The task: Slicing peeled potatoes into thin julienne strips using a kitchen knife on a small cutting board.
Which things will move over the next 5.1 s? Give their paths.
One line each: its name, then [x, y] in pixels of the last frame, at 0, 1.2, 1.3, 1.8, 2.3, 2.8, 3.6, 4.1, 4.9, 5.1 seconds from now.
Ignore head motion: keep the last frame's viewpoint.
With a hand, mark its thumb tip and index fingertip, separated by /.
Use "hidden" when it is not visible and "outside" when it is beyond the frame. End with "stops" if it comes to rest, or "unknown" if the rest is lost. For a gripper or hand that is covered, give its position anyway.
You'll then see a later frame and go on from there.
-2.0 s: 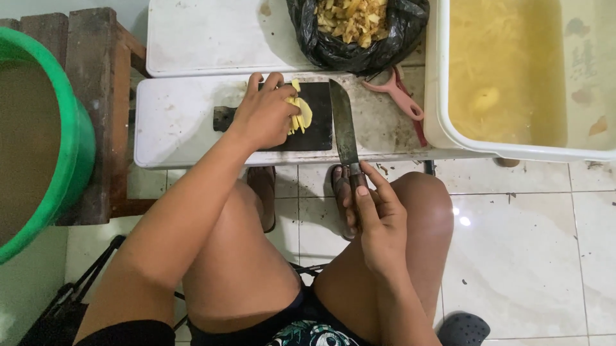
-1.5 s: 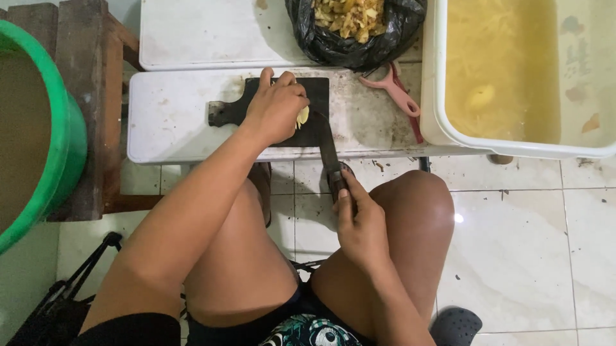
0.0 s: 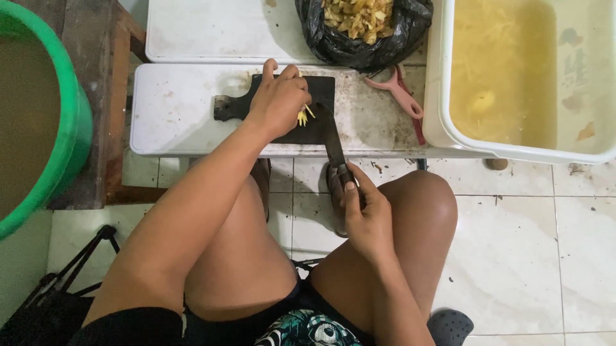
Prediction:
kitchen knife: [334, 149] [269, 140] [268, 139] [269, 143] [285, 143] [299, 140] [286, 144] [283, 146] [289, 164] [286, 154]
pile of julienned potato strips: [303, 113] [285, 106] [285, 106] [285, 106] [292, 106] [306, 103] stops
flat potato slice: hidden [246, 90] [248, 93] [249, 93] [254, 102] [263, 109] [276, 115] stops
left hand: [287, 109]/[302, 109] [239, 92]/[238, 90] [240, 94]/[240, 92] [241, 94]/[239, 92] [244, 97]/[245, 97] [257, 112]/[255, 107] [265, 117]/[266, 117] stops
right hand: [351, 186]/[348, 165] [281, 176]/[281, 155] [281, 177]/[280, 155] [278, 178]/[278, 157] [292, 174]/[293, 154] [304, 175]/[307, 155] [295, 179]/[294, 157] [290, 180]/[289, 156] [299, 209]/[298, 185] [296, 195]/[295, 172]

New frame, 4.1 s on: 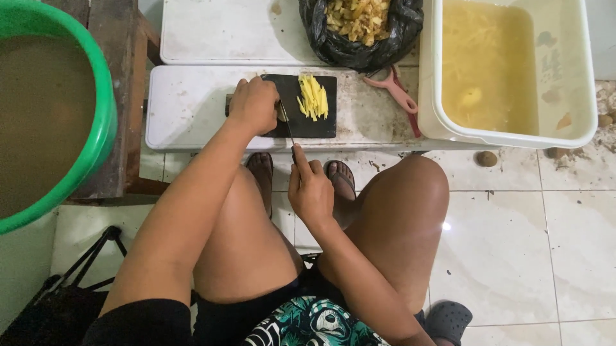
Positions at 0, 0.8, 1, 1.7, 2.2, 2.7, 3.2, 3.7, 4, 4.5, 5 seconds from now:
kitchen knife: [291, 136] [296, 152] [294, 142] [290, 137] [288, 137] [288, 136] [288, 137] [303, 150] [297, 143] [287, 139] [287, 142]
right hand: [297, 167]/[296, 145] [306, 193]/[305, 171] [303, 180]/[302, 160] [297, 170]/[296, 148] [294, 169]/[293, 147] [293, 169]/[293, 147] [294, 169]/[294, 147] [308, 189]/[310, 167] [302, 180]/[305, 157] [292, 173]/[293, 150] [291, 177]/[293, 153]

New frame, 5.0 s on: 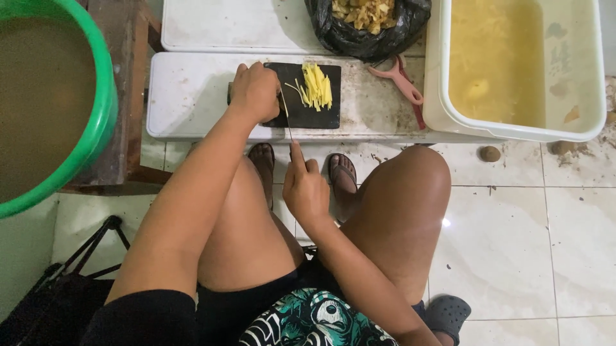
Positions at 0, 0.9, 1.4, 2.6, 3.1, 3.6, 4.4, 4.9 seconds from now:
kitchen knife: [290, 132] [300, 138] [295, 139] [287, 129] [287, 132] [296, 143] [291, 130] [287, 133]
right hand: [293, 167]/[296, 143] [305, 174]/[307, 151] [302, 175]/[302, 153] [291, 163]/[293, 140] [291, 171]/[294, 147] [304, 181]/[303, 160] [297, 169]/[299, 144] [292, 170]/[294, 145]

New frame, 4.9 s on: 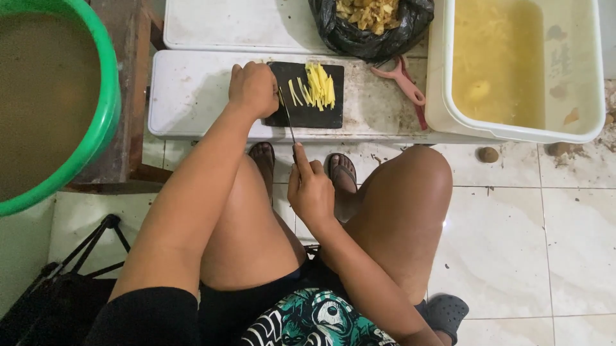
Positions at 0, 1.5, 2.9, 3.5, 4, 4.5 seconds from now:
kitchen knife: [292, 133] [310, 143] [324, 124] [324, 125] [307, 127] [304, 135]
small potato offcut: hidden hidden hidden [300, 60] [277, 92] [282, 106]
left hand: [263, 95]/[268, 103] [269, 92]/[272, 96] [309, 68]/[308, 65] [298, 59]/[300, 60] [273, 90]/[273, 86] [278, 104]/[277, 102]
right hand: [296, 169]/[299, 145] [321, 177]/[319, 156] [335, 162]/[336, 143] [334, 161]/[336, 142] [319, 163]/[319, 143] [313, 164]/[314, 144]

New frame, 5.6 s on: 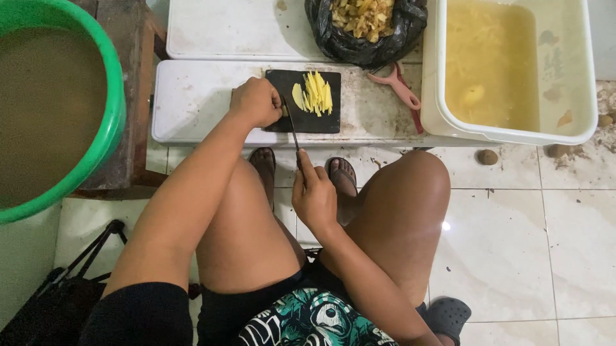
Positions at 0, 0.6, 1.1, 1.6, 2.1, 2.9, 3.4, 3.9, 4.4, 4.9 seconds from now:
kitchen knife: [294, 136] [307, 145] [295, 142] [303, 149] [297, 145] [295, 144] [301, 152] [303, 148] [334, 144] [368, 136]
small black cutting board: [300, 102] [300, 102] [300, 102] [300, 102] [300, 102] [300, 102] [300, 102] [298, 103] [298, 109] [302, 69]
pile of julienned potato strips: [317, 93] [317, 93] [317, 93] [317, 93] [317, 93] [317, 93] [317, 93] [317, 93] [318, 97] [331, 55]
small potato offcut: [284, 111] [285, 112] [284, 111] [284, 110] [283, 111] [283, 112] [284, 111] [284, 111] [286, 120] [296, 83]
left hand: [278, 110]/[277, 110] [278, 109]/[278, 111] [280, 110]/[278, 110] [277, 110]/[277, 113] [269, 105]/[271, 109] [276, 103]/[277, 106] [275, 105]/[277, 108] [244, 114]/[250, 97] [257, 128]/[249, 105] [260, 90]/[254, 88]
right hand: [303, 173]/[302, 152] [316, 184]/[315, 163] [304, 179]/[303, 158] [312, 189]/[310, 169] [308, 183]/[305, 162] [304, 183]/[303, 162] [316, 194]/[313, 171] [318, 186]/[315, 165] [340, 179]/[341, 156] [381, 184]/[381, 164]

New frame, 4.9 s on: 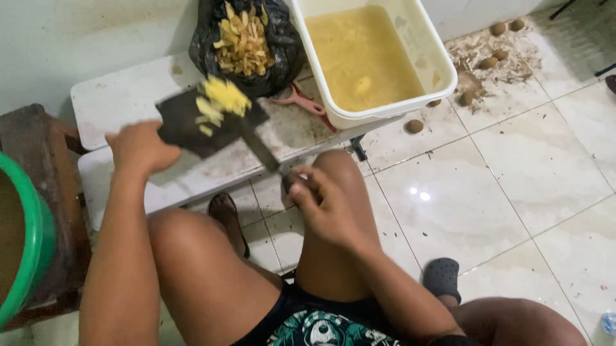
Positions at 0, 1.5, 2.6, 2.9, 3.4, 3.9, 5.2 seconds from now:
kitchen knife: [264, 154] [406, 43] [315, 107] [258, 123] stops
small black cutting board: [210, 115] [348, 40] [236, 134] [229, 138] stops
pile of julienned potato strips: [225, 97] [373, 17] hidden hidden hidden hidden hidden
left hand: [174, 148]/[171, 147] [313, 49]/[305, 31] [197, 164]/[197, 161] [191, 169]/[191, 153] [187, 163]/[181, 139] [240, 153]/[238, 131] [231, 144]/[216, 119]
right hand: [295, 187]/[293, 171] [424, 66]/[425, 54] [338, 131]/[337, 114] [287, 135]/[283, 121] [285, 136]/[281, 114] [362, 101]/[353, 84] [237, 133]/[226, 126]

